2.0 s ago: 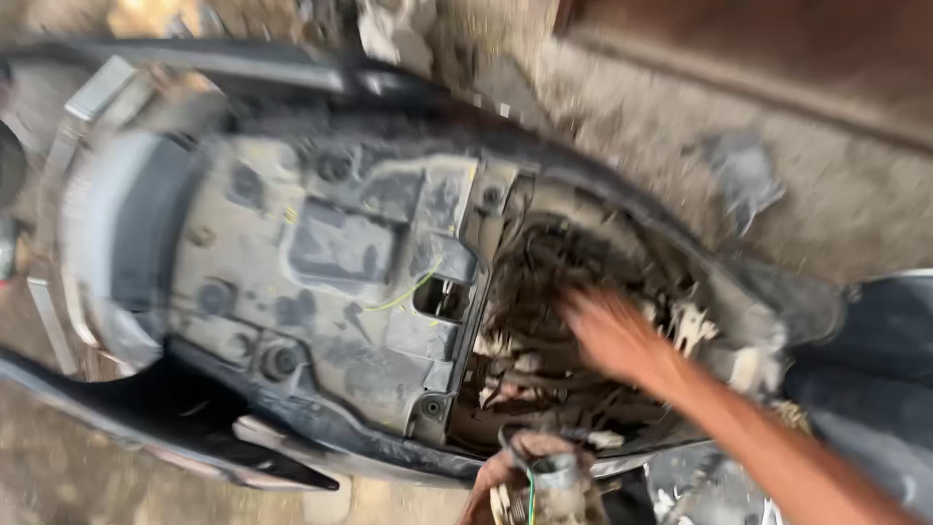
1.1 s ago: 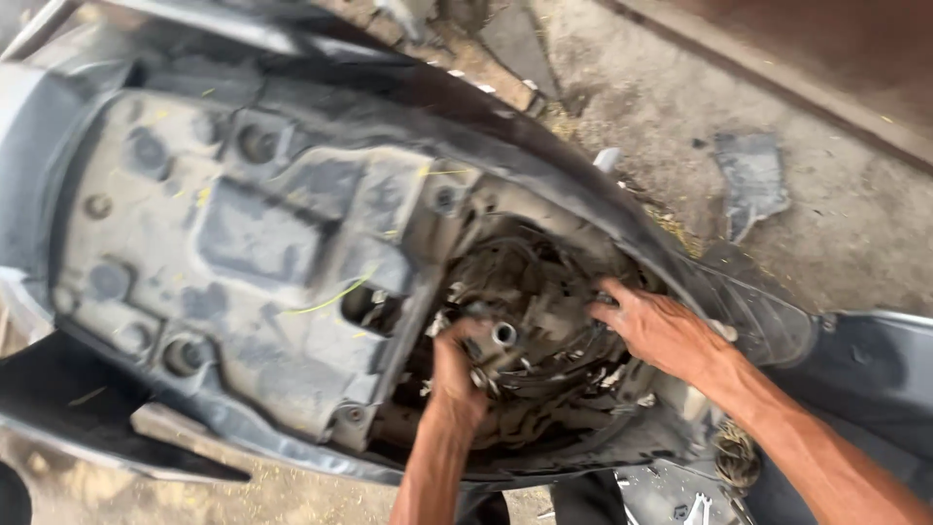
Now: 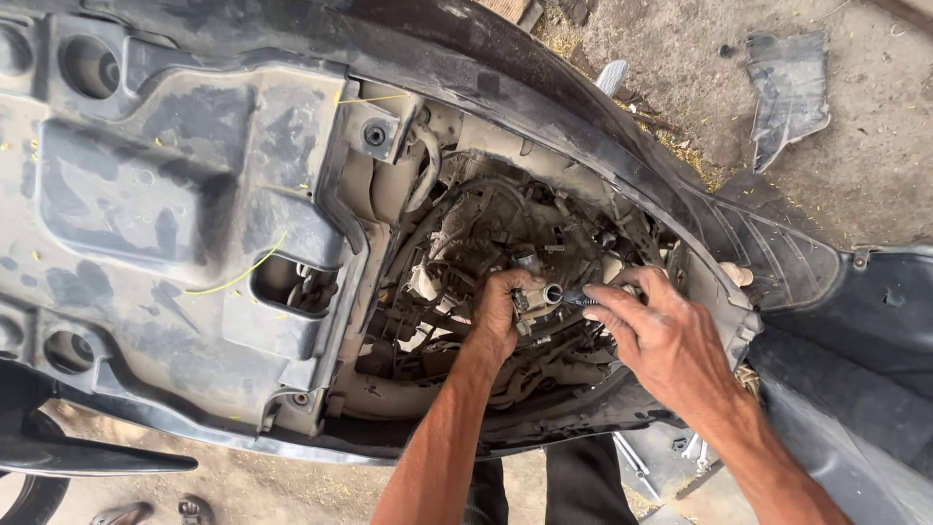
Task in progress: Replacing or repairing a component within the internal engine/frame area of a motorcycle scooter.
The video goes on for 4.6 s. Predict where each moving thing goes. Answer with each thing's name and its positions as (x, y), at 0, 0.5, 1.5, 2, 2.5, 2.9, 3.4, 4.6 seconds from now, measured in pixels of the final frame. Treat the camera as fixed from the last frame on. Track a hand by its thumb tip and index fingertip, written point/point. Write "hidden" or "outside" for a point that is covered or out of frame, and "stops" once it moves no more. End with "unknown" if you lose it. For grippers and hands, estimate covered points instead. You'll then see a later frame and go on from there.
metal carburetor body: (542, 303) (544, 304) (539, 284) (535, 282) (531, 275) (537, 277) (538, 293) (548, 282)
throttle cable with spring, slide and cap: (580, 298) (569, 295) (568, 297) (571, 296) (586, 309) (587, 314) (567, 288) (578, 265)
left hand: (531, 277)/(538, 279) (535, 279)/(540, 274) (543, 283)/(540, 243) (548, 285)/(539, 244) (555, 287)/(540, 238) (561, 291)/(547, 242) (535, 274)/(540, 269) (551, 281)/(546, 277)
right hand: (594, 319)/(590, 294) (581, 318)/(579, 290) (569, 312)/(576, 290) (570, 311)/(579, 286) (578, 317)/(591, 299) (577, 322)/(593, 306) (570, 305)/(572, 280) (583, 283)/(569, 256)

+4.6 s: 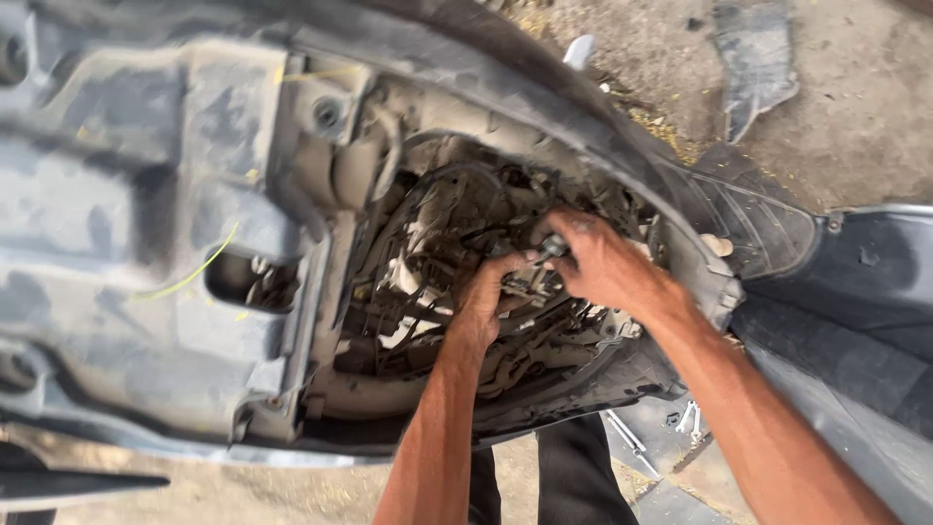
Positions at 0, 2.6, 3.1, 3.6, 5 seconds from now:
throttle cable with spring, slide and cap: (553, 245) hidden hidden (530, 233) (517, 226)
T-handle socket wrench: hidden (581, 464) (624, 481) hidden (582, 278)
right hand: (558, 263)/(543, 237) (565, 454)/(570, 445) (613, 495)/(625, 484) unknown

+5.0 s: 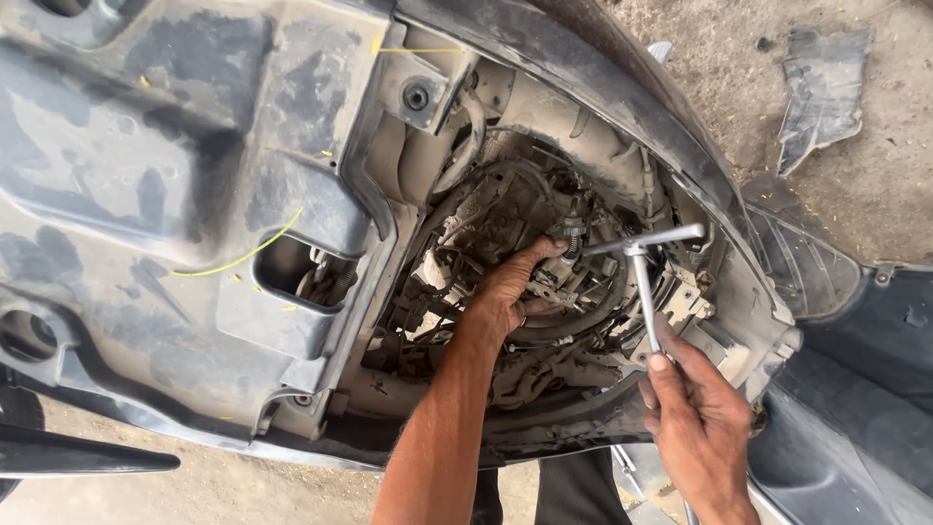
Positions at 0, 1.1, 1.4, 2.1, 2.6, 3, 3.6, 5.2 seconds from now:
metal carburetor body: (566, 277) (559, 280) (563, 274) (547, 271) (530, 250) (531, 269) (535, 252) hidden
throttle cable with spring, slide and cap: (574, 233) (573, 237) (576, 231) (562, 222) (543, 207) (548, 221) (556, 243) hidden
T-handle socket wrench: (647, 303) (643, 303) (642, 295) (884, 465) hidden hidden hidden hidden
left hand: (559, 248)/(562, 255) (560, 246)/(562, 256) (561, 247)/(564, 256) (550, 237)/(547, 246) (534, 224)/(523, 223) (525, 227)/(514, 228) (527, 216)/(508, 220) (408, 228)/(393, 215)
right hand: (652, 366)/(652, 327) (647, 361)/(651, 325) (652, 360)/(655, 322) (819, 483)/(815, 470) (719, 406)/(721, 402) (737, 325)/(738, 305) (560, 260)/(557, 229) (585, 249)/(597, 254)

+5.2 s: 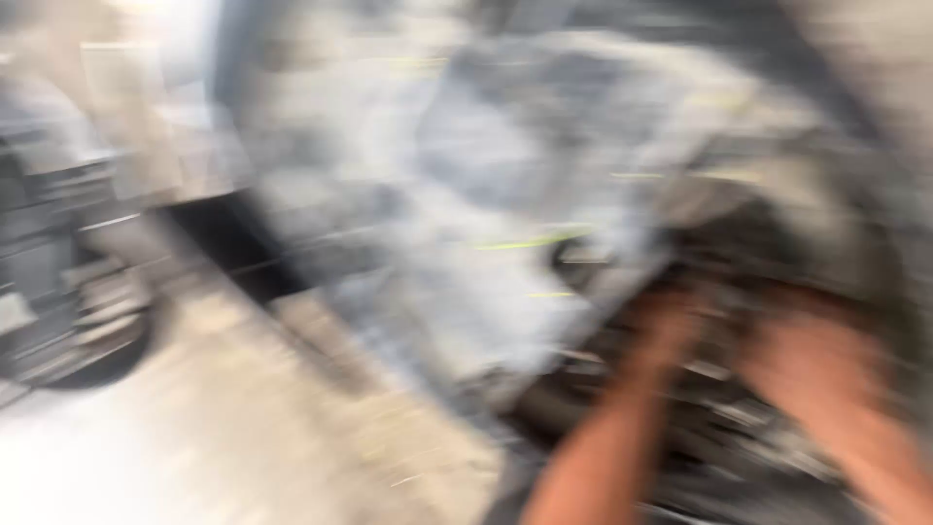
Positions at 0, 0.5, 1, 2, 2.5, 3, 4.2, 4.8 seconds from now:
metal carburetor body: hidden hidden hidden (702, 311) (691, 313) (677, 310) (630, 290) (621, 290)
left hand: (579, 250)/(562, 235) (306, 265)/(284, 255) (327, 256)/(294, 246) (714, 282)/(690, 261) (704, 281)/(689, 272) (693, 262)/(654, 262) (622, 262)/(620, 263) (620, 258)/(613, 259)

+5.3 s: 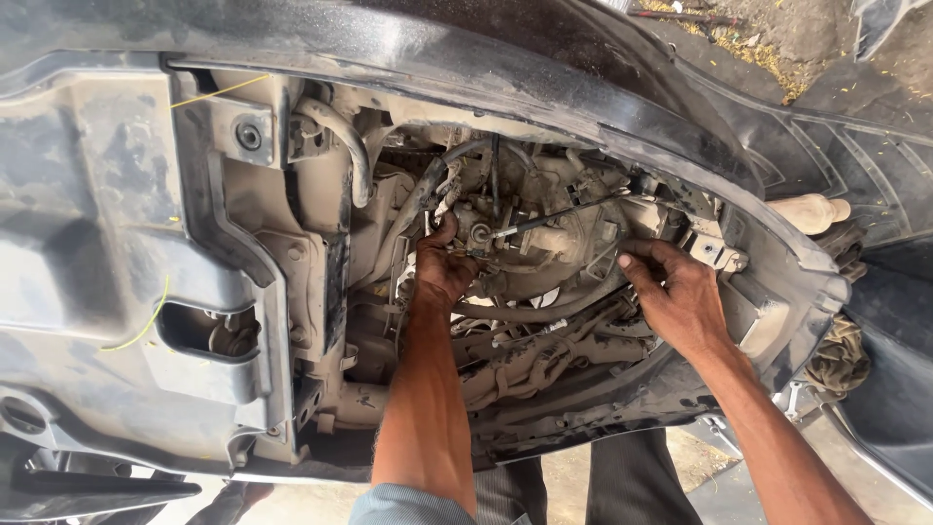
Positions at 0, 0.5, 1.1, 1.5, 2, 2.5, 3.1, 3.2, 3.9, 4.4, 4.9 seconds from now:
metal carburetor body: (475, 241) (478, 238) (482, 242) (470, 233) (490, 253) (496, 252) (511, 239) (513, 239) (515, 238) (513, 264) (513, 251)
throttle cable with spring, slide and cap: (483, 233) (485, 231) (489, 235) (476, 223) (493, 214) (515, 216) (506, 197) (507, 197) (524, 206) (519, 232) (528, 231)
dusty rubber hose: (547, 314) (547, 314) (543, 316) (534, 310) (523, 317) stops
left hand: (450, 212)/(468, 212) (456, 216)/(464, 208) (478, 206)/(477, 205) (462, 196)/(462, 198) (469, 228)/(482, 229) (485, 235)/(433, 239) (500, 223)/(495, 222) (502, 223)/(499, 225) (521, 250)/(480, 233) (496, 262)/(495, 248) (540, 272)/(492, 235)
right hand: (625, 260)/(627, 248) (626, 261)/(626, 249) (564, 346)/(559, 320) (561, 343)/(551, 322) (550, 334)/(542, 312) (544, 320)/(546, 306) (553, 307)/(558, 299) (551, 305)/(553, 300) (547, 297)/(553, 286) (555, 293)/(549, 261) (557, 286)/(546, 273)

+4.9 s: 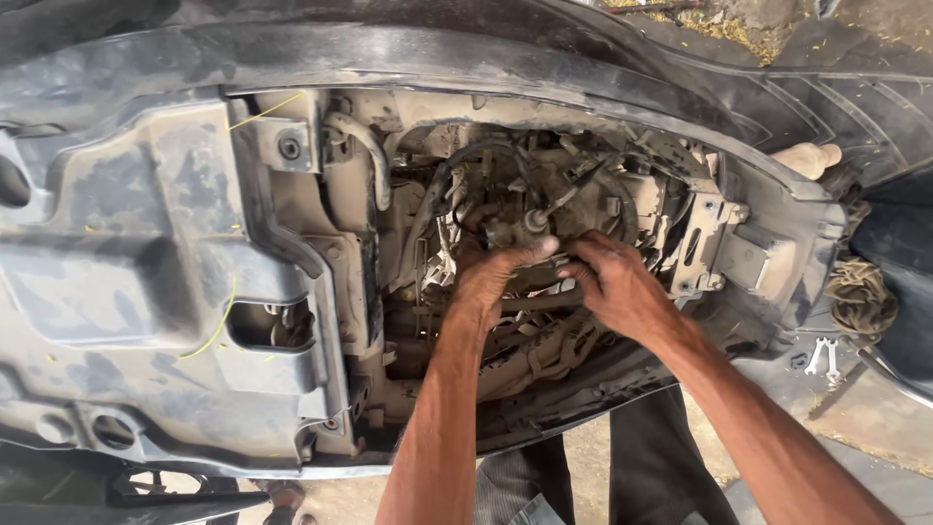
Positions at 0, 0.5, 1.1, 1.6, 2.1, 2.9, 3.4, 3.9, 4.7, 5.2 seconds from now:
metal carburetor body: (525, 241) (517, 250) (518, 246) (522, 243) (528, 248) (527, 248) (523, 253) (527, 257) (516, 257) (489, 238)
throttle cable with spring, slide and cap: (536, 220) (521, 231) (525, 232) (528, 227) (538, 234) (534, 236) (530, 242) (530, 248) (525, 252) (495, 229)
left hand: (553, 253)/(503, 232) (533, 255)/(508, 229) (532, 256)/(514, 229) (537, 251)/(500, 230) (545, 253)/(522, 223) (542, 254)/(514, 235) (543, 255)/(514, 239) (551, 251)/(525, 242) (540, 249)/(524, 219) (493, 208)/(474, 192)
right hand: (572, 267)/(560, 257) (571, 282)/(557, 270) (566, 276)/(551, 263) (574, 271)/(565, 265) (568, 280)/(561, 266) (594, 283)/(575, 274) (596, 294)/(566, 277) (593, 293)/(571, 280) (563, 284)/(545, 280) (573, 282)/(571, 254)

